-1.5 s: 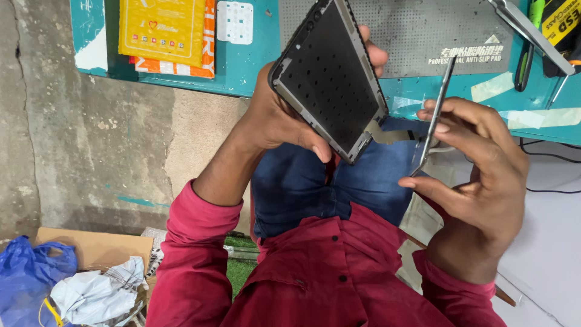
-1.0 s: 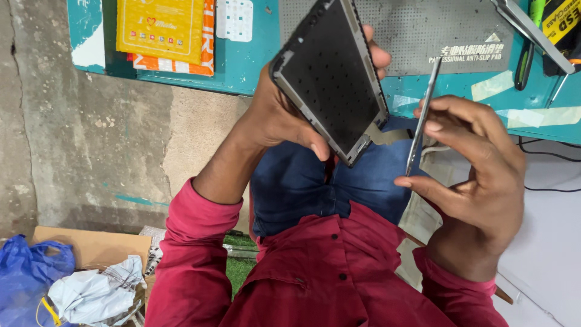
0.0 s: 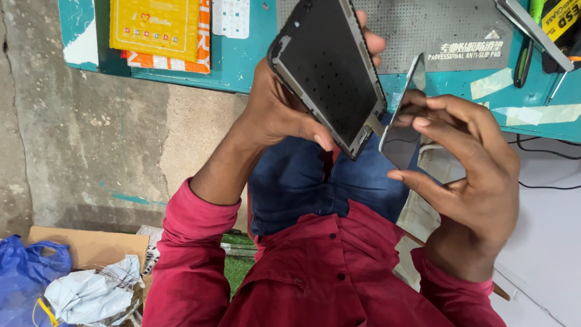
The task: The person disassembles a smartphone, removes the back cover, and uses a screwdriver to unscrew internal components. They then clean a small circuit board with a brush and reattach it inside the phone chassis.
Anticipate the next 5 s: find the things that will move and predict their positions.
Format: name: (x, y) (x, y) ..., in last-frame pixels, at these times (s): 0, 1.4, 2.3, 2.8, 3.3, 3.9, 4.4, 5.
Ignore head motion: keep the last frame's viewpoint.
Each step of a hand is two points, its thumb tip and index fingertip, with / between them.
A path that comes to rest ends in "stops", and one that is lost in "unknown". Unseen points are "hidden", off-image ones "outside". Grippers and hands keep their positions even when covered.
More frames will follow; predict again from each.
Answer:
smartphone chassis: (328, 73) (333, 77) (340, 77) (340, 61) (350, 73) (370, 75) (384, 61) (411, 58)
black phone display panel: (405, 114) (406, 104) (388, 104) (406, 89) (407, 90) (424, 80) (421, 61) (432, 62)
left hand: (334, 152)/(347, 27) (339, 146)/(347, 32) (346, 151)/(355, 40) (356, 145)/(363, 39) (363, 145)/(361, 40) (372, 151)/(367, 48) (389, 107)/(389, 22) (418, 99)/(415, 16)
right hand: (387, 176)/(417, 121) (389, 174)/(417, 109) (377, 178)/(410, 109) (378, 166)/(416, 99) (383, 165)/(414, 94) (388, 164)/(429, 85) (400, 135)/(433, 48) (413, 138)/(446, 42)

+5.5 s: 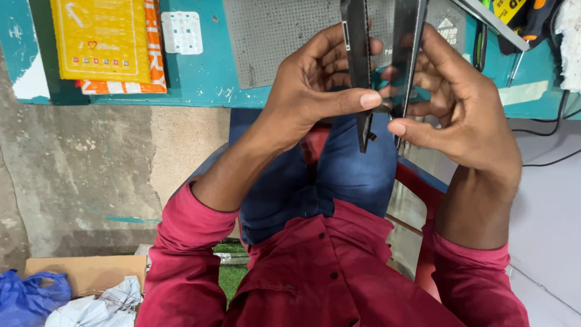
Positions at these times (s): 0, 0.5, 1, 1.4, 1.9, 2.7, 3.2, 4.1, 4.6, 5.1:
smartphone chassis: (359, 62) (353, 65) (351, 67) (347, 67) (346, 63) (335, 60) (333, 59) (344, 58) (384, 51) (443, 36)
black phone display panel: (409, 59) (401, 65) (384, 68) (386, 67) (367, 61) (368, 58) (355, 58) (361, 54) (446, 38) (505, 63)
left hand: (371, 100)/(364, 34) (362, 101)/(360, 38) (361, 104)/(356, 38) (354, 103)/(350, 39) (358, 109)/(341, 27) (343, 94)/(339, 22) (337, 85)/(341, 22) (353, 87)/(339, 14) (353, 92)/(340, 18) (376, 125)/(380, 84)
right hand: (391, 126)/(416, 22) (389, 142)/(412, 31) (382, 145)/(389, 38) (383, 149)/(388, 38) (368, 136)/(373, 29) (371, 133)/(370, 25) (369, 126)/(353, 26) (361, 130)/(368, 16) (391, 132)/(428, 21) (423, 123)/(478, 23)

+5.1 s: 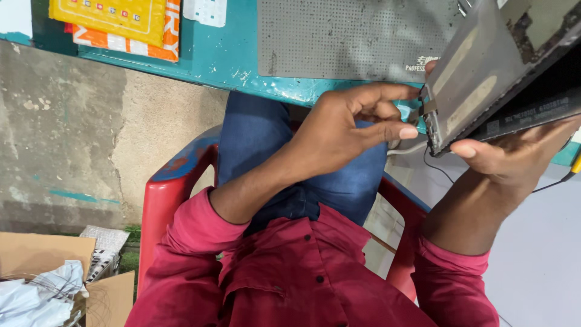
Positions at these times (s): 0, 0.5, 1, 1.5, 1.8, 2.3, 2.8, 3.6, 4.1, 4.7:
smartphone chassis: (486, 59) (471, 59) (489, 58) (474, 53) (428, 80) (434, 24) (403, 24) (372, 13) (367, 18) (366, 20)
black phone display panel: (540, 95) (534, 75) (556, 82) (545, 76) (469, 99) (465, 38) (438, 24) (410, 9) (402, 11) (398, 15)
left hand: (406, 133)/(410, 94) (402, 120)/(404, 103) (367, 115)/(427, 96) (369, 123)/(430, 107) (394, 161)/(421, 77) (417, 111)/outside (396, 102)/outside (385, 91)/(404, 7) (387, 93)/(414, 3) (387, 94)/outside
right hand: (449, 139)/(519, 53) (426, 145)/(547, 54) (421, 146)/(528, 53) (426, 148)/(515, 68) (414, 168)/(459, 89) (410, 130)/(479, 13) (403, 121)/outside (401, 120)/(439, 16) (396, 124)/(428, 25) (396, 127)/(427, 25)

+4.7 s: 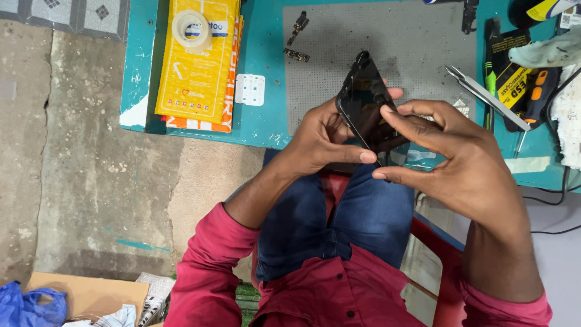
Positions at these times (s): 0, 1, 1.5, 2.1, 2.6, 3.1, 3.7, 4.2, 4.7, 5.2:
black phone display panel: (368, 107) (365, 108) (356, 113) (355, 104) (375, 107) (378, 110) (375, 107) (370, 112) (344, 124) (345, 128)
left hand: (372, 159)/(379, 88) (369, 162)/(376, 85) (330, 130)/(356, 120) (312, 102)/(364, 79) (319, 100)/(383, 73) (328, 103)/(383, 78) (336, 114)/(380, 68) (335, 130)/(383, 71) (307, 144)/(369, 80) (310, 140)/(372, 81)
right hand: (380, 182)/(384, 113) (376, 183)/(378, 115) (374, 169)/(371, 113) (397, 162)/(421, 112) (388, 176)/(392, 177) (398, 164)/(404, 177) (377, 180)/(395, 181) (366, 206)/(383, 201) (441, 186)/(414, 186) (412, 185)/(400, 194)

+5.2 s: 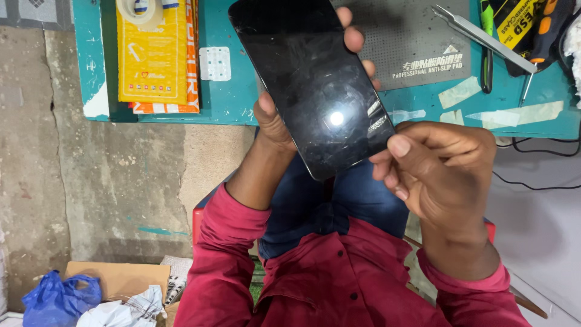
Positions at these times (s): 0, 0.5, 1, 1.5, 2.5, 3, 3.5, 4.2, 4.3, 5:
smartphone chassis: hidden hidden hidden (385, 96) (398, 120) (392, 106) (387, 103) (374, 103) (374, 101) hidden
black phone display panel: (311, 84) (318, 88) (357, 79) (381, 116) (397, 125) (386, 118) (382, 117) (373, 118) (372, 115) (350, 76)
left hand: (268, 104)/(340, 22) (280, 116)/(349, 29) (305, 102)/(336, 99) (332, 135)/(347, 130) (335, 138)/(358, 115) (336, 139)/(346, 115) (335, 138)/(349, 112) (338, 136)/(353, 106) (338, 133)/(353, 103) (315, 92)/(336, 79)
right hand: (397, 140)/(385, 152) (401, 147)/(387, 161) (386, 150)/(380, 151) (456, 123)/(446, 90) (458, 105)/(462, 90) (437, 87)/(453, 73) (410, 89)/(428, 70) (380, 74)/(390, 57) (376, 68)/(388, 55) (389, 86)/(390, 78)

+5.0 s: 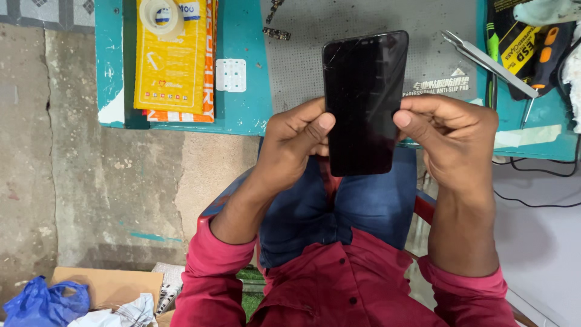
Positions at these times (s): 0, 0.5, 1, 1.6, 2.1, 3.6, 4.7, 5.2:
black phone display panel: (365, 103) (368, 93) (366, 90) (361, 86) (367, 79) (457, 40) hidden hidden
yellow padded packet: (171, 49) (171, 49) (171, 49) (171, 49) (171, 49) (364, 61) (370, 105) (370, 105)
left hand: (332, 116)/(351, 104) (331, 113)/(350, 89) (329, 113)/(350, 89) (333, 106)/(345, 83) (339, 100)/(348, 77) (340, 97)/(353, 72) (337, 121)/(345, 44) (334, 109)/(329, 44)
right hand: (402, 115)/(402, 107) (412, 113)/(408, 103) (401, 123)/(398, 117) (407, 127)/(403, 121) (415, 116)/(411, 112) (476, 93)/(494, 88) (416, 105)/(415, 100) (414, 106)/(403, 93)

